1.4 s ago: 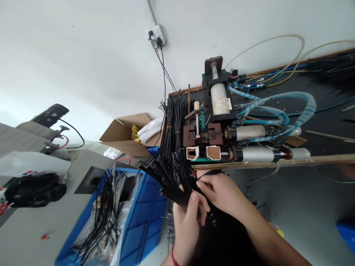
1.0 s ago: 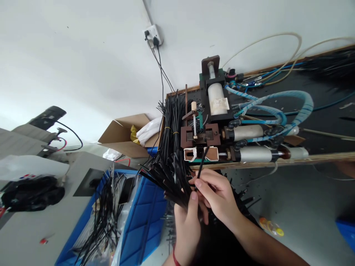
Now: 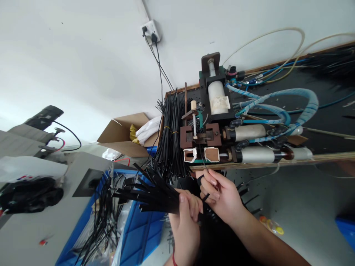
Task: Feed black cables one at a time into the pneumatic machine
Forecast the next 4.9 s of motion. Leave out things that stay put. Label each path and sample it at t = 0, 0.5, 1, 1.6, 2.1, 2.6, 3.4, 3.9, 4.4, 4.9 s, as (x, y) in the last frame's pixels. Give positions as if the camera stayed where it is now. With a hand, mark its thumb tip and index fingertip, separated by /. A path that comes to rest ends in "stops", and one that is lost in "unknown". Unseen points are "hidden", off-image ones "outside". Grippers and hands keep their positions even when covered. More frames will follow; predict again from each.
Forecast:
bundle of black cables: (158, 197) (160, 196) (161, 196) (166, 198) (179, 191) (187, 191) (167, 193) (146, 200) (144, 209) (150, 204)
left hand: (183, 190)/(189, 205) (185, 191)/(191, 204) (186, 190)/(193, 204) (187, 198)/(197, 202) (198, 202)/(208, 193) (206, 196)/(214, 216) (187, 191)/(195, 198) (172, 192)/(180, 199) (172, 201)/(182, 208) (170, 206)/(186, 199)
right hand: (209, 169)/(215, 186) (207, 167)/(214, 183) (207, 167)/(213, 182) (197, 179)/(208, 193) (198, 179)/(196, 184) (200, 186)/(199, 190) (196, 189)/(200, 202) (202, 171)/(202, 182) (199, 167)/(203, 182) (196, 169)/(198, 183)

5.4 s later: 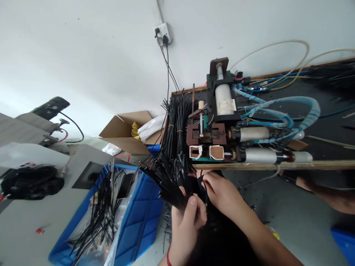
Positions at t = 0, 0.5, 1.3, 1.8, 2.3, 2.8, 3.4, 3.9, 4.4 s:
bundle of black cables: (173, 188) (169, 183) (165, 195) (165, 195) (176, 193) (177, 189) (178, 182) (160, 186) (156, 190)
single black cable: (203, 185) (202, 174) (208, 167) (207, 167) hidden hidden hidden hidden hidden
left hand: (194, 193)/(196, 209) (188, 190)/(193, 190) (189, 194)/(199, 208) (189, 192)/(198, 208) (197, 197)/(208, 209) (199, 192)/(199, 197) (202, 187)/(200, 189) (183, 186)/(187, 192) (180, 189)/(181, 194)
right hand: (204, 184)/(202, 188) (200, 178)/(196, 189) (207, 164)/(209, 174) (206, 163)/(207, 173) (191, 187)/(203, 198) (198, 181)/(202, 189) (196, 182)/(200, 189) (208, 167)/(203, 177) (203, 161)/(201, 170)

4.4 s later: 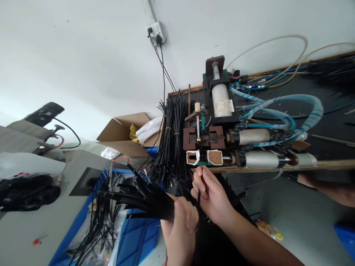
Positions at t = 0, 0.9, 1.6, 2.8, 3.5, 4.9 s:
bundle of black cables: (152, 201) (168, 199) (179, 192) (161, 199) (174, 192) (154, 207)
single black cable: (201, 176) (192, 176) hidden hidden hidden hidden
single black cable: hidden hidden (209, 190) (206, 175) hidden hidden
left hand: (178, 198)/(180, 204) (188, 202)/(195, 208) (200, 199)/(200, 208) (187, 196)/(192, 206) (195, 198)/(209, 215) (176, 199)/(189, 214)
right hand: (201, 167)/(200, 176) (191, 178)/(192, 188) (205, 192)/(202, 196) (205, 167)/(206, 177) (191, 188)/(203, 197) (208, 174)/(211, 190)

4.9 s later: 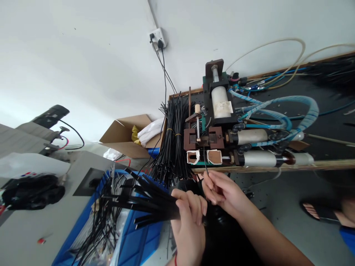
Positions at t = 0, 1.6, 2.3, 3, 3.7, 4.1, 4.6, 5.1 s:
bundle of black cables: (155, 204) (162, 210) (194, 187) (191, 179) (173, 183) (168, 181) (154, 188) (155, 185)
left hand: (177, 197)/(189, 211) (183, 206)/(192, 220) (209, 191)/(212, 192) (209, 198)/(214, 197) (193, 192)/(203, 193) (189, 192)/(198, 197) (178, 196)/(190, 209) (179, 193)/(188, 208)

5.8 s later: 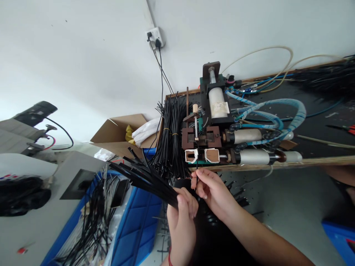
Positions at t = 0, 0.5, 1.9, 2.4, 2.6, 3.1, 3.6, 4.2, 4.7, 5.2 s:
bundle of black cables: (154, 184) (155, 185) (162, 187) (163, 183) (163, 182) (161, 183) (161, 182) (161, 183) (161, 183) (170, 195)
left hand: (180, 192)/(188, 207) (180, 191)/(189, 206) (182, 197)/(194, 204) (183, 192)/(196, 200) (183, 192)/(196, 199) (182, 191)/(195, 199) (183, 191)/(194, 199) (182, 191)/(193, 199) (182, 191)/(193, 199) (188, 203)/(196, 214)
right hand: (196, 169)/(192, 177) (196, 168)/(192, 176) (201, 177)/(193, 186) (200, 173)/(195, 185) (198, 173)/(194, 183) (197, 171)/(194, 181) (197, 171)/(194, 181) (196, 170)/(194, 181) (195, 170)/(194, 181) (193, 189)/(199, 202)

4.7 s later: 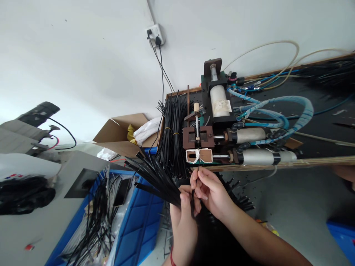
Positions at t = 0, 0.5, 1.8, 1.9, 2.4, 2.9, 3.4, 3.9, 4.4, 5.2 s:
bundle of black cables: (162, 183) (171, 196) (160, 188) (160, 185) (162, 184) (162, 185) (175, 203) (182, 189) (166, 185) (167, 184)
single black cable: hidden hidden hidden hidden hidden hidden hidden (196, 178) (203, 173) (199, 173)
left hand: (183, 192)/(194, 199) (189, 204)/(198, 214) (177, 190)/(187, 192) (178, 188)/(188, 190) (181, 187)/(190, 189) (180, 192)/(191, 198) (191, 210)/(199, 210) (198, 197)/(202, 200) (185, 189)/(194, 188) (184, 189)/(194, 189)
right hand: (197, 170)/(195, 181) (194, 189)/(200, 203) (201, 177)/(198, 186) (201, 174)/(199, 182) (200, 173)/(200, 181) (198, 172)/(196, 181) (214, 199)/(217, 207) (197, 189)/(195, 196) (202, 173)/(200, 180) (200, 172)/(199, 178)

